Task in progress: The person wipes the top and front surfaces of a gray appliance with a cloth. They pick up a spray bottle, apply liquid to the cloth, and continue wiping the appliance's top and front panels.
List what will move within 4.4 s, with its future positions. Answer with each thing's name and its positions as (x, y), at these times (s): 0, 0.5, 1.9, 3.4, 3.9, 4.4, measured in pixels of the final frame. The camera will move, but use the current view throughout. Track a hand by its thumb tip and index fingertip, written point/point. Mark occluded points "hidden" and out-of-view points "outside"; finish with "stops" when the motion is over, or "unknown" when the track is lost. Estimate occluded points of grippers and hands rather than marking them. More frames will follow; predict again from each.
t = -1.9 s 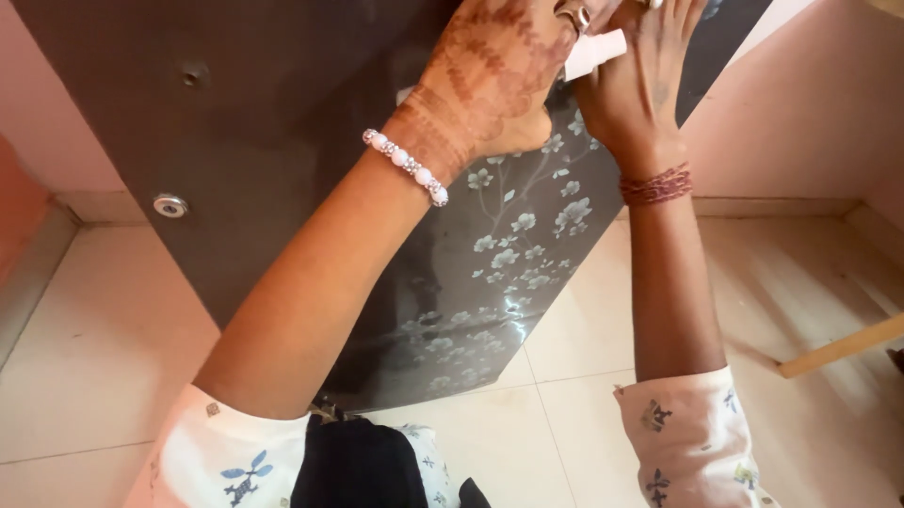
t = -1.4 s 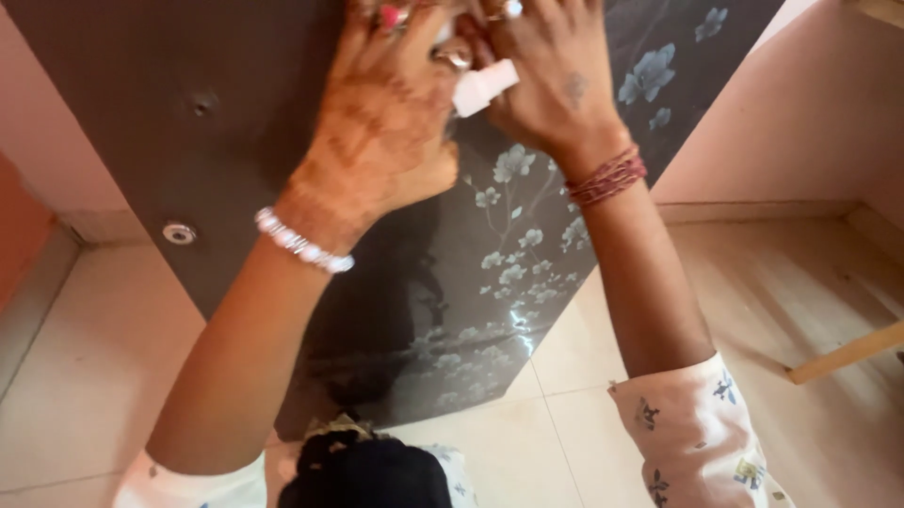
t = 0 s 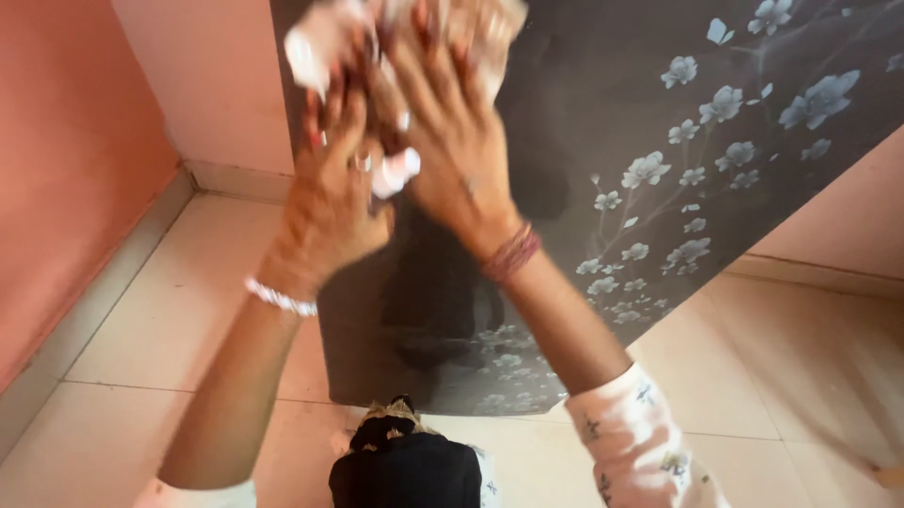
pale pink cloth: (403, 35) hidden hidden hidden (598, 249) (593, 259)
small clear spray bottle with white nozzle: (379, 183) (344, 129) (516, 105) (713, 100) (539, 322) (548, 330)
left hand: (388, 184)/(375, 143) (347, 133)/(339, 72) (504, 108)/(533, 63) (671, 137)/(728, 89) (547, 312)/(579, 272) (552, 316)/(575, 284)
right hand: (400, 133)/(380, 56) (348, 65)/(341, 6) (521, 76)/(547, 16) unknown

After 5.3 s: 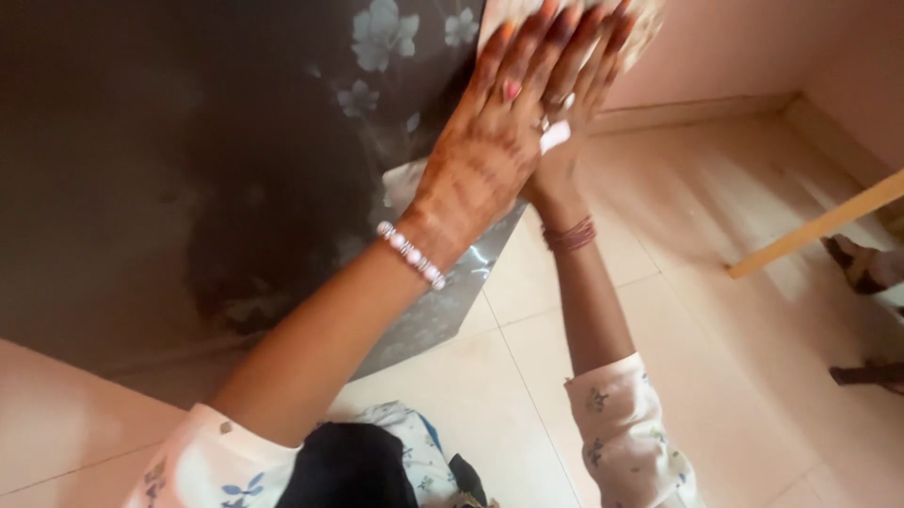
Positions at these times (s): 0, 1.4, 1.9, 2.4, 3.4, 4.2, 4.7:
pale pink cloth: (572, 21) (487, 216) (375, 189) (137, 294) (359, 246) (481, 264) (383, 255)
small clear spray bottle with white nozzle: (508, 152) (448, 291) (349, 300) (202, 393) (350, 331) (451, 326) (363, 336)
left hand: (519, 129)/(560, 47) (448, 281)/(469, 242) (353, 294)/(344, 245) (228, 367)/(166, 343) (347, 318)/(348, 287) (457, 311)/(486, 277) (363, 335)/(353, 296)
right hand: (502, 96)/(578, 38) (452, 247)/(493, 214) (339, 244)/(340, 192) (154, 342)/(87, 347) (344, 282)/(340, 246) (457, 286)/(498, 265) (339, 293)/(338, 257)

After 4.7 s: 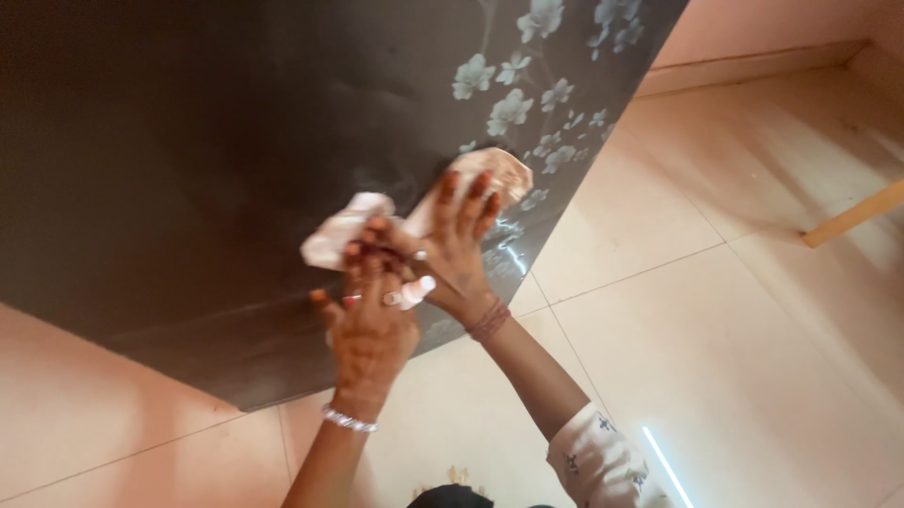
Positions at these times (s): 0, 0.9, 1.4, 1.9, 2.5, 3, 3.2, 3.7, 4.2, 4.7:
pale pink cloth: (417, 214) (124, 274) (102, 297) (178, 329) (149, 253) (176, 352) (178, 339) (127, 229) (153, 350) (242, 363)
small clear spray bottle with white nozzle: (401, 299) (213, 406) (204, 395) (266, 379) (232, 362) (258, 408) (262, 396) (211, 358) (246, 401) (316, 391)
left hand: (401, 299)/(388, 260) (250, 384)/(217, 380) (247, 372)/(131, 332) (299, 365)/(207, 336) (267, 346)/(176, 293) (290, 393)/(199, 361) (294, 387)/(206, 353) (250, 342)/(163, 279) (279, 386)/(182, 366) (345, 379)/(269, 365)
right hand: (376, 254)/(374, 213) (121, 342)/(45, 346) (140, 382)/(81, 340) (231, 340)/(177, 335) (155, 304)/(112, 274) (198, 367)/(141, 374) (206, 351)/(144, 361) (123, 314)/(76, 264) (201, 353)/(128, 381) (270, 364)/(223, 384)

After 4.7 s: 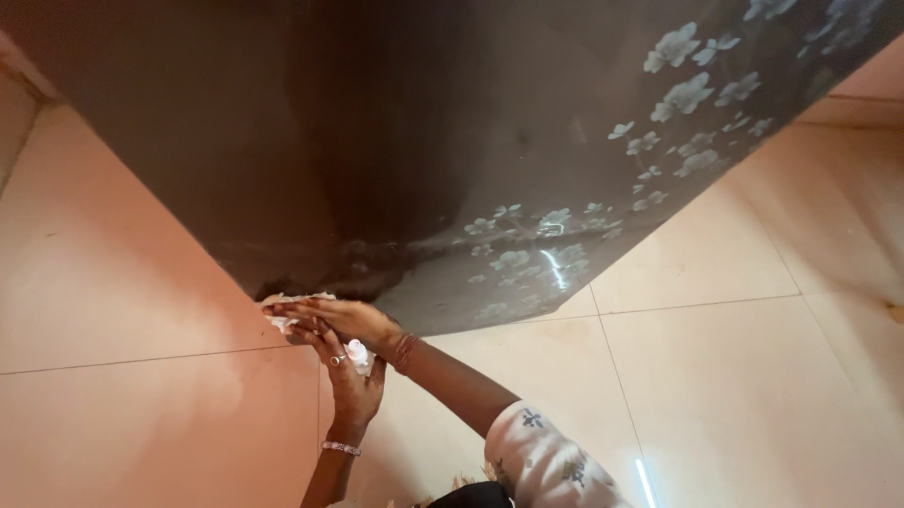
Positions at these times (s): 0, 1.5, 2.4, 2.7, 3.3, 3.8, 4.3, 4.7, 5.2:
pale pink cloth: (294, 308) (318, 277) (537, 278) (554, 283) (364, 304) (444, 294) (544, 293) (565, 288) (536, 310)
small clear spray bottle with white nozzle: (359, 357) (397, 351) (510, 354) (520, 358) (417, 371) (472, 359) (504, 355) (516, 332) (501, 354)
left hand: (387, 352)/(321, 318) (416, 341)/(363, 302) (526, 338)/(555, 299) (531, 344)/(561, 301) (433, 365)/(392, 325) (475, 356)/(464, 316) (520, 347)/(544, 312) (540, 331)/(564, 301) (518, 356)/(545, 317)
right hand: (317, 315)/(272, 324) (353, 303)/(310, 294) (516, 288)/(535, 265) (524, 296)/(547, 271) (386, 329)/(359, 311) (442, 321)/(431, 293) (512, 302)/(528, 283) (534, 298)/(565, 283) (496, 322)/(518, 297)

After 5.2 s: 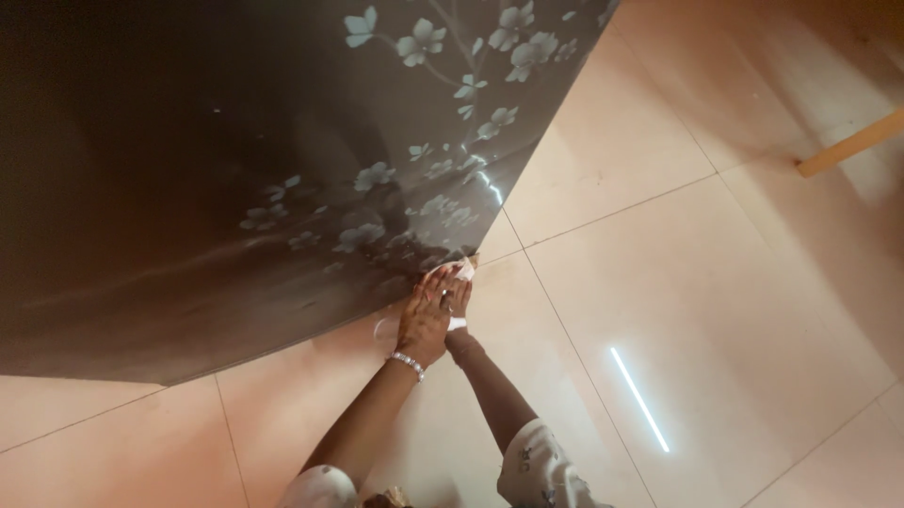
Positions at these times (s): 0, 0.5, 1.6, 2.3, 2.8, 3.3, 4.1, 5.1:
pale pink cloth: (452, 270) (400, 271) (371, 291) (374, 289) (221, 340) (136, 395) (338, 331) (168, 374)
small clear spray bottle with white nozzle: (424, 326) (364, 355) (354, 359) (366, 364) (321, 371) (222, 411) (383, 371) (254, 397)
left hand: (442, 323)/(457, 275) (370, 346)/(387, 295) (358, 354)/(361, 309) (371, 365)/(361, 315) (341, 356)/(262, 350) (254, 384)/(157, 405) (406, 371)/(358, 334) (281, 377)/(192, 387)
right hand: (421, 292)/(435, 261) (355, 309)/(362, 272) (352, 314)/(352, 288) (356, 328)/(353, 293) (254, 347)/(200, 352) (145, 381)/(93, 417) (343, 317)/(312, 338) (186, 375)/(134, 395)

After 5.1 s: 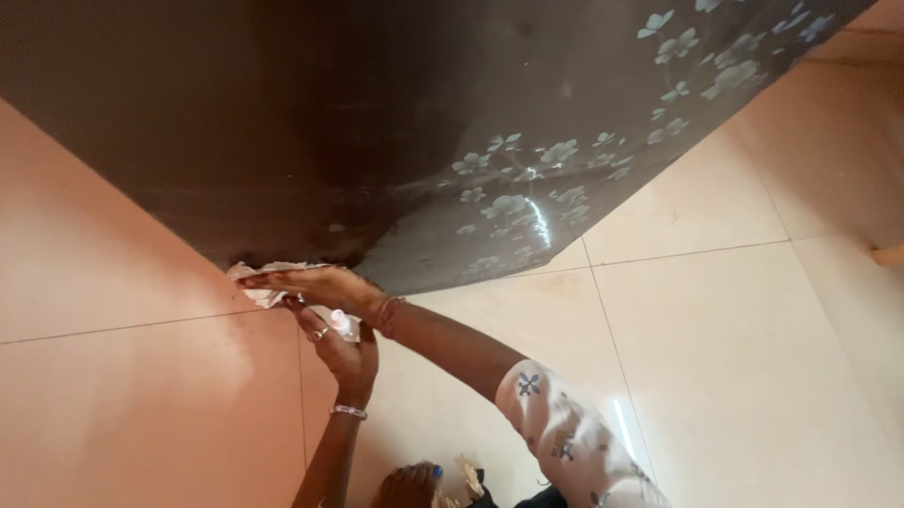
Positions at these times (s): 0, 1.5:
pale pink cloth: (275, 281) (320, 254)
small clear spray bottle with white nozzle: (345, 326) (392, 313)
left hand: (369, 316)/(298, 299) (418, 301)/(342, 279)
right hand: (282, 287)/(244, 290) (355, 274)/(311, 258)

